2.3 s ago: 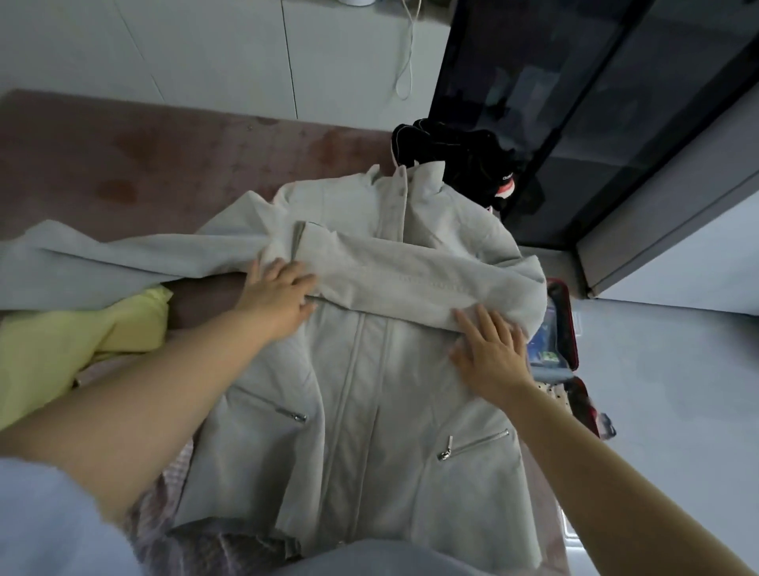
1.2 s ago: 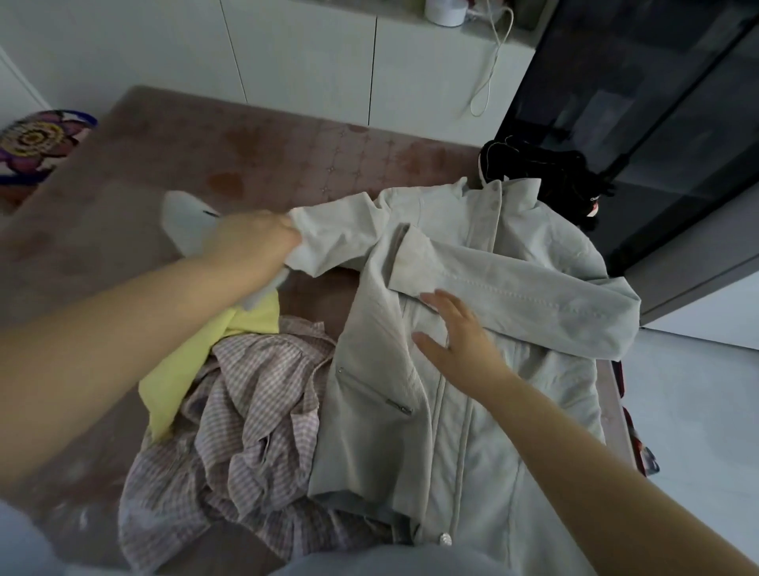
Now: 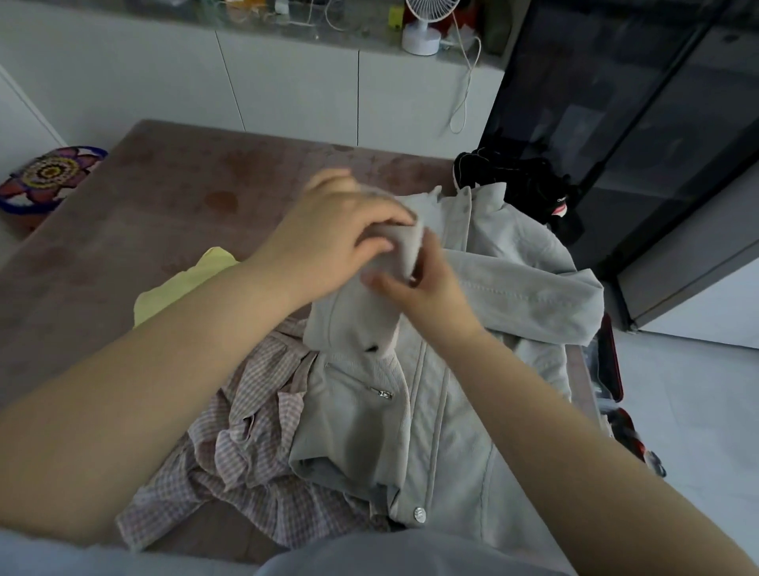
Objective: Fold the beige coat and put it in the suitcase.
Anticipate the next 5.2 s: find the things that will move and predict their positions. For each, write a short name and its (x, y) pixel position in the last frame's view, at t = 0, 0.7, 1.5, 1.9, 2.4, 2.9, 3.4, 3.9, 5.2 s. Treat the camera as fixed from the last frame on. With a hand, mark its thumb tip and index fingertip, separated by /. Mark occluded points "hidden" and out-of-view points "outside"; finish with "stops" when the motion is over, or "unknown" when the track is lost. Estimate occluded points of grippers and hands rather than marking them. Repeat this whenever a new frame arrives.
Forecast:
beige coat: (441, 362) (445, 343) (441, 343) (442, 336) (438, 339) (452, 274) (440, 365) (448, 366) (450, 358)
left hand: (399, 237)/(416, 211) (377, 263)/(388, 242) (379, 241)/(344, 216) (365, 217)/(353, 215) (376, 191)/(354, 205) (358, 149)/(359, 142) (270, 329)/(316, 308) (311, 308)/(351, 313) (500, 432)/(508, 349)
right hand: (366, 275)/(392, 230) (636, 287)/(639, 268) (574, 313)/(599, 297) (591, 287)/(605, 289) (539, 267)/(570, 245) (622, 212)/(619, 214) (595, 393)/(590, 398) (594, 411)/(579, 407) (559, 389)/(567, 378)

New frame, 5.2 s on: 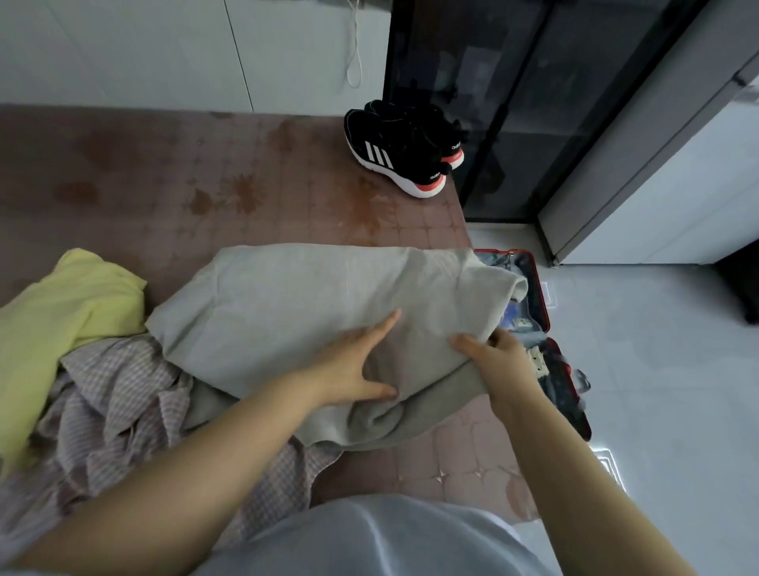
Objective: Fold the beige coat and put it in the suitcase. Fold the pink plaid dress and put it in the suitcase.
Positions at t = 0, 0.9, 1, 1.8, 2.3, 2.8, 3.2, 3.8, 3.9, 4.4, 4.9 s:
beige coat: (344, 327) (256, 323) (256, 322) (255, 338) (380, 333) (663, 336) (599, 369) (542, 385) (545, 384) (552, 379) (545, 379)
left hand: (399, 390)/(399, 307) (248, 234)/(213, 203) (238, 238)/(212, 216) (237, 266)/(227, 254) (349, 233)/(328, 250) (661, 265)/(606, 264) (570, 322)/(560, 325) (530, 359)/(530, 341) (543, 370)/(553, 363) (544, 389)/(542, 364) (610, 361)/(590, 330)
right hand: (451, 337)/(461, 324) (172, 421)/(137, 388) (159, 440)/(137, 392) (272, 408)/(324, 387) (451, 405)/(452, 378) (735, 393)/(706, 381) (631, 403)/(632, 397) (552, 410)/(560, 409) (555, 409)/(566, 403) (550, 403)/(558, 380) (628, 371)/(627, 340)

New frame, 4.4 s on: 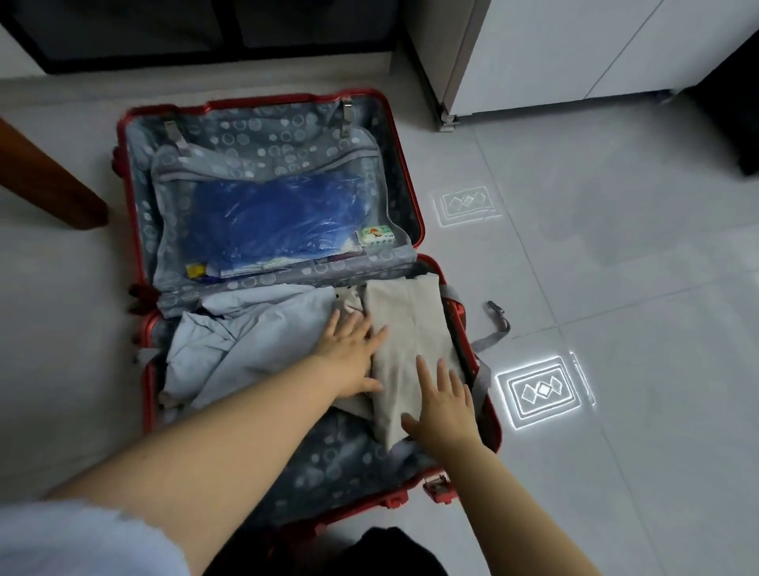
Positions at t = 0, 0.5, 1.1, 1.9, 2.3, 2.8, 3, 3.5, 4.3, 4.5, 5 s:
beige coat: (406, 350) (338, 408) stops

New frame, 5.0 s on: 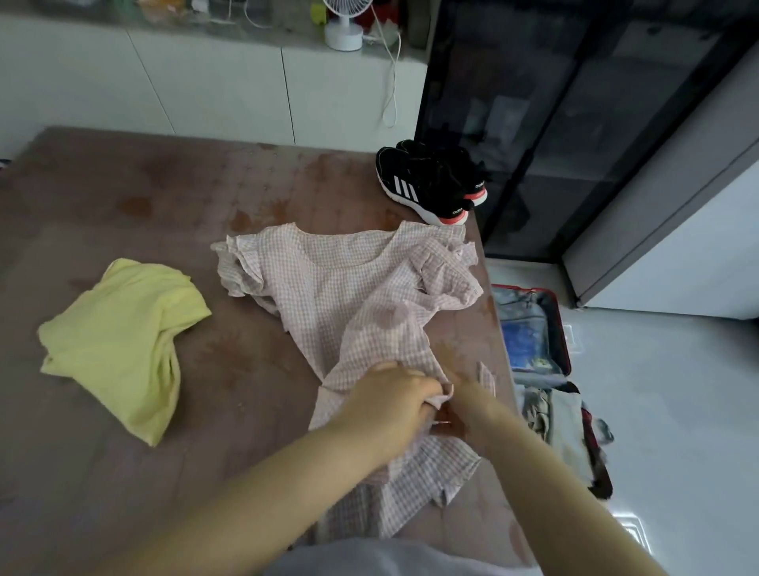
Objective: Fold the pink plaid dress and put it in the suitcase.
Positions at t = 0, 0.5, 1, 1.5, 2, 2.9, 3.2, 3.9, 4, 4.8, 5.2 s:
pink plaid dress: (374, 350) (379, 374) (423, 389) (433, 367) (408, 340) (393, 335) (397, 342) (390, 347) (392, 346) (331, 376) (338, 370)
left hand: (436, 391)/(439, 394) (378, 449)/(376, 399) (330, 389)/(319, 383) (309, 306)/(302, 306) (313, 384)/(312, 348) (349, 416)/(345, 342) (321, 417)/(354, 386) (354, 378)/(332, 349) (366, 373)/(349, 356) (186, 372)/(179, 360) (277, 454)/(287, 396)
right hand: (423, 371)/(410, 391) (406, 428)/(419, 416) (522, 381)/(522, 352) (577, 391)/(572, 367) (400, 427)/(400, 377) (440, 375)/(426, 351) (441, 464)/(431, 406) (446, 438)/(419, 423) (451, 444)/(421, 429) (399, 395)/(403, 351) (334, 459)/(323, 455)

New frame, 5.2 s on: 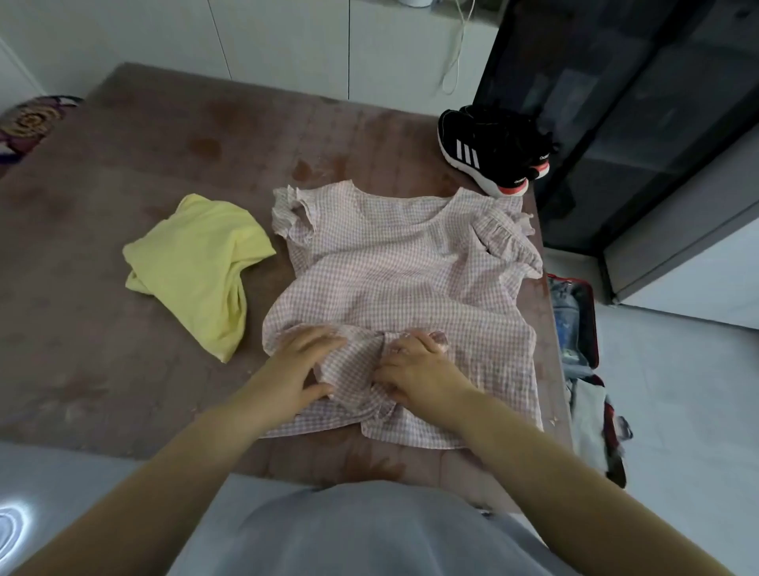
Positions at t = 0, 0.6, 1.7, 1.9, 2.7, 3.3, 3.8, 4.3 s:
pink plaid dress: (403, 311) (408, 318) (385, 320) (384, 312) (370, 318) (387, 310) (388, 304) (380, 302)
left hand: (337, 382)/(350, 332) (319, 385)/(335, 393) (299, 213)/(273, 194) (304, 218)/(298, 217) (262, 179)/(242, 183) (286, 178)/(239, 164) (303, 211)/(271, 205) (344, 250)/(356, 201)
right hand: (388, 394)/(376, 390) (466, 274)/(458, 289) (310, 369)/(332, 323) (326, 374)/(347, 334) (429, 296)/(434, 279) (506, 276)/(514, 285) (519, 236)/(524, 242) (436, 294)/(431, 265)

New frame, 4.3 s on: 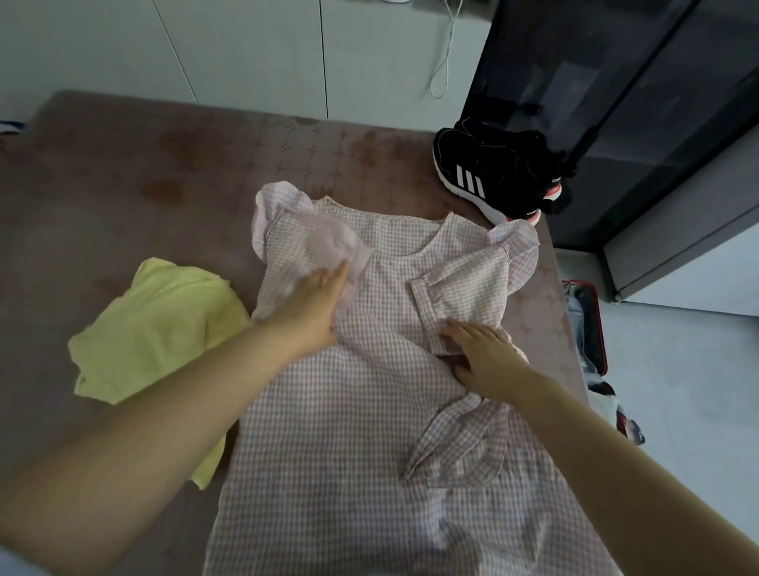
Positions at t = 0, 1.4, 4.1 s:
left hand: (338, 323)/(348, 262) (254, 449)/(225, 412) (295, 326)/(283, 289)
right hand: (448, 362)/(439, 325) (550, 462)/(553, 451) (534, 372)/(534, 362)

